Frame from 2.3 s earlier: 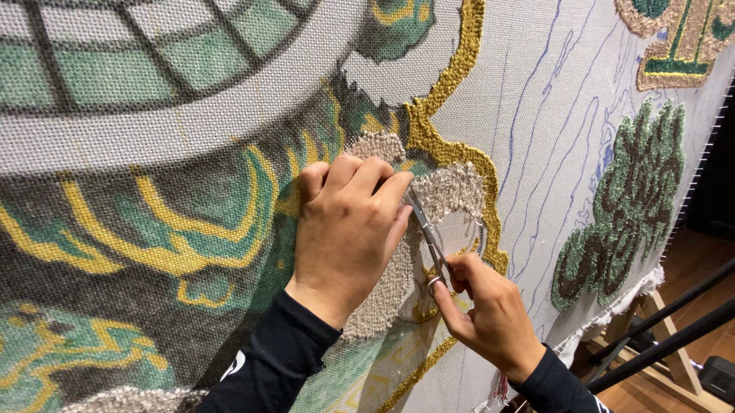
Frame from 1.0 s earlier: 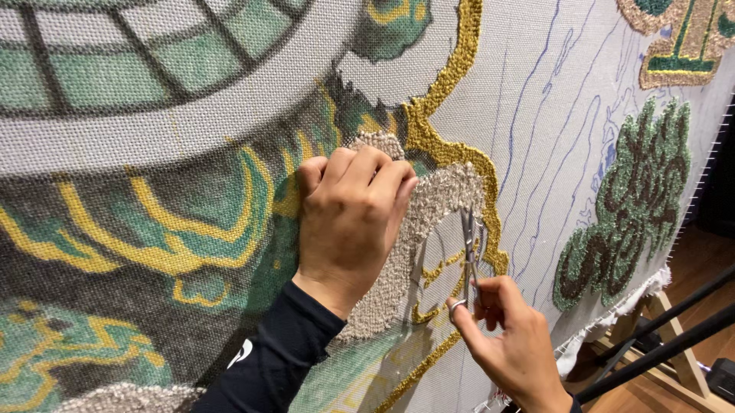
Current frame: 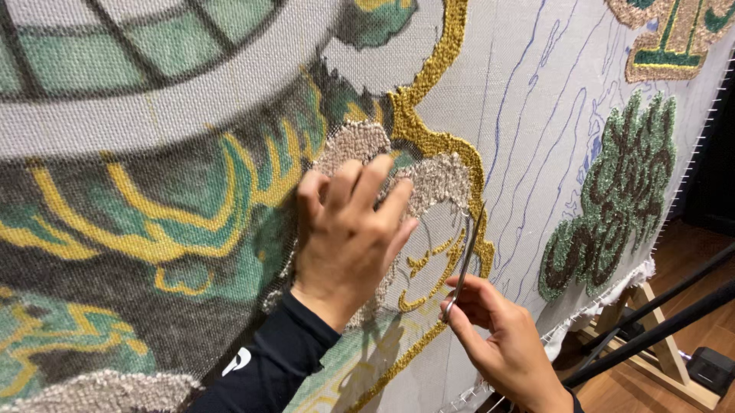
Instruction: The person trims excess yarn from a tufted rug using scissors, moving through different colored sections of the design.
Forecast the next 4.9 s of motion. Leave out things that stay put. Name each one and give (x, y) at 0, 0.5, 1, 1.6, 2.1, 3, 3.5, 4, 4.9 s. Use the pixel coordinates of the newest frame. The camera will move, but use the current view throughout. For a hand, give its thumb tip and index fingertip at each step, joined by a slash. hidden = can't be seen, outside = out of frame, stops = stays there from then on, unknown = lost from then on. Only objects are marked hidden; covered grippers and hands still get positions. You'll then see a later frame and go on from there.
small silver scissors: (469, 257) (451, 260) (431, 260) (524, 287) (469, 244) (469, 246) (454, 237) (461, 245) (461, 242)
left hand: (414, 224)/(401, 190) (419, 262)/(391, 262) (440, 272)/(438, 279) (423, 302)/(396, 264) (409, 296)/(366, 239) (409, 294)/(360, 235) (410, 303)/(361, 237) (408, 296)/(361, 236) (407, 295)/(362, 236)
right hand: (449, 311)/(449, 282) (450, 311)/(453, 279) (461, 310)/(463, 287) (492, 272)/(492, 243) (433, 239)/(425, 225) (426, 238)/(423, 224) (412, 230)/(406, 218) (419, 236)/(417, 224) (423, 232)/(418, 220)

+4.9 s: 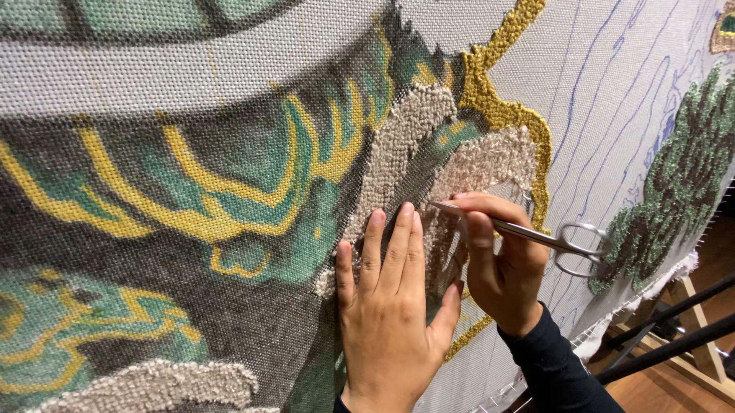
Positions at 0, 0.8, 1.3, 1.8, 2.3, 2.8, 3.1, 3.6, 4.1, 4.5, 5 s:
small silver scissors: (523, 232) (527, 223) (529, 223) (526, 218) (510, 222) (524, 229) (531, 228) (535, 236) (518, 224) (529, 229) (508, 224)
right hand: (478, 218)/(471, 204) (481, 209)/(476, 197) (484, 212)/(476, 200) (479, 209)/(471, 197) (461, 213)/(455, 199) (480, 215)/(473, 200) (483, 215)/(477, 202) (489, 216)/(480, 205) (469, 215)/(464, 203) (483, 218)/(476, 204) (459, 212)/(456, 202)

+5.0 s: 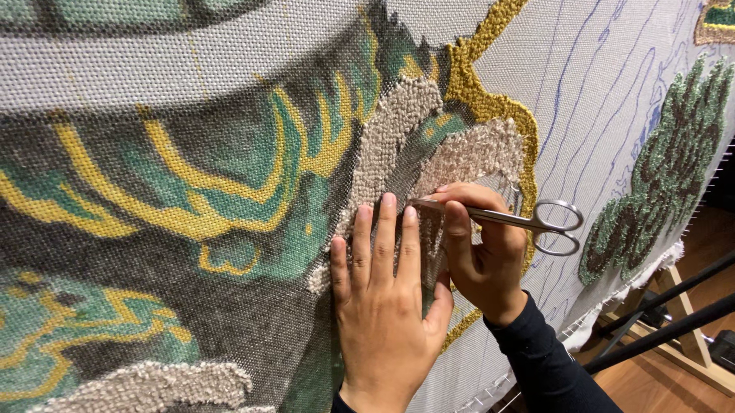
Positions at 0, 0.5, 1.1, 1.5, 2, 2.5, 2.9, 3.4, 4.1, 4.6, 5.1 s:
small silver scissors: (498, 218) (512, 223) (563, 223) (557, 240) (565, 241) (560, 234) (547, 221) (530, 208) (555, 211) (543, 212) (548, 207)
left hand: (444, 282)/(406, 213) (437, 279)/(409, 213) (446, 276)/(410, 210) (494, 299)/(452, 229) (491, 278)/(449, 208) (489, 292)/(455, 217) (486, 286)/(453, 207) (485, 284)/(455, 204) (484, 275)/(452, 205) (486, 292)/(457, 206) (489, 285)/(460, 203)
right hand: (450, 207)/(446, 197) (466, 213)/(461, 201) (534, 212)/(515, 207) (538, 235)/(522, 226) (545, 237)/(528, 225) (507, 225)/(509, 208) (495, 216)/(499, 200) (478, 204)/(480, 190) (503, 206)/(504, 195) (492, 206)/(491, 196) (495, 201)/(494, 191)

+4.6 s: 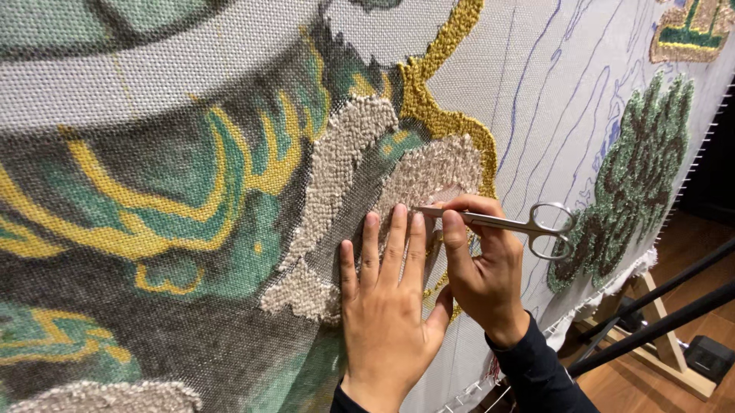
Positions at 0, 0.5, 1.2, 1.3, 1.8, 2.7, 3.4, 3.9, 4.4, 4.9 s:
small silver scissors: (497, 221) (502, 216) (498, 220) (497, 217) (502, 219) (550, 230) (521, 230) (518, 234) (520, 238) (520, 246)
left hand: (448, 303)/(414, 217) (450, 296)/(416, 214) (450, 295)/(420, 214) (451, 294)/(419, 214) (450, 295)/(424, 214) (442, 259)/(424, 206) (432, 244)/(437, 221) (421, 245)/(409, 242) (417, 250)/(412, 222) (431, 272)/(407, 209)
right hand: (448, 217)/(448, 206) (451, 212)/(450, 201) (450, 213)/(450, 203) (449, 213)/(449, 202) (456, 213)/(456, 201) (512, 218)/(511, 206) (487, 225)/(482, 213) (482, 226)/(476, 217) (481, 229)/(475, 219) (479, 237)/(473, 223)

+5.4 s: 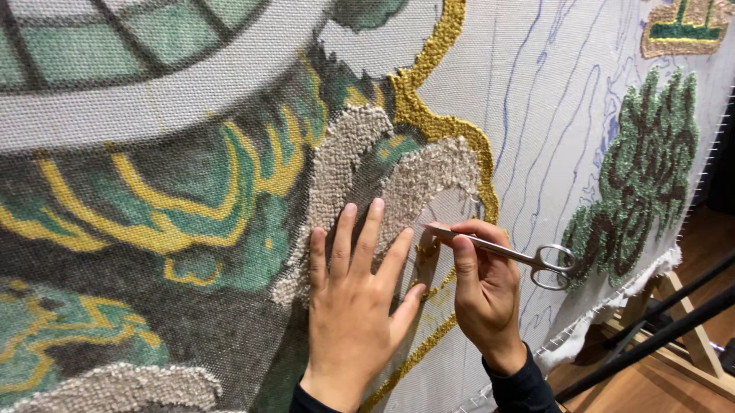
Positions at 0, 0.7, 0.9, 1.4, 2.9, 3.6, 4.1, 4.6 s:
small silver scissors: (500, 250) (486, 248) (480, 242) (485, 245) (473, 244) (479, 235) (492, 235) (484, 234)
right hand: (461, 243)/(456, 228) (444, 242)/(442, 226) (437, 237)/(434, 224) (443, 238)/(441, 225) (433, 237)/(430, 223) (437, 225)/(436, 213) (452, 228)/(452, 214) (441, 226)/(439, 213)

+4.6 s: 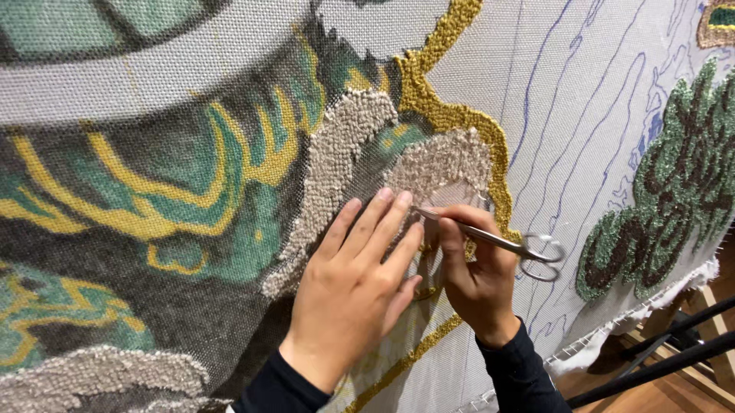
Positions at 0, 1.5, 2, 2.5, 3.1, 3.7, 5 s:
left hand: (415, 281)/(414, 224) (423, 296)/(409, 214) (418, 291)/(404, 211) stops

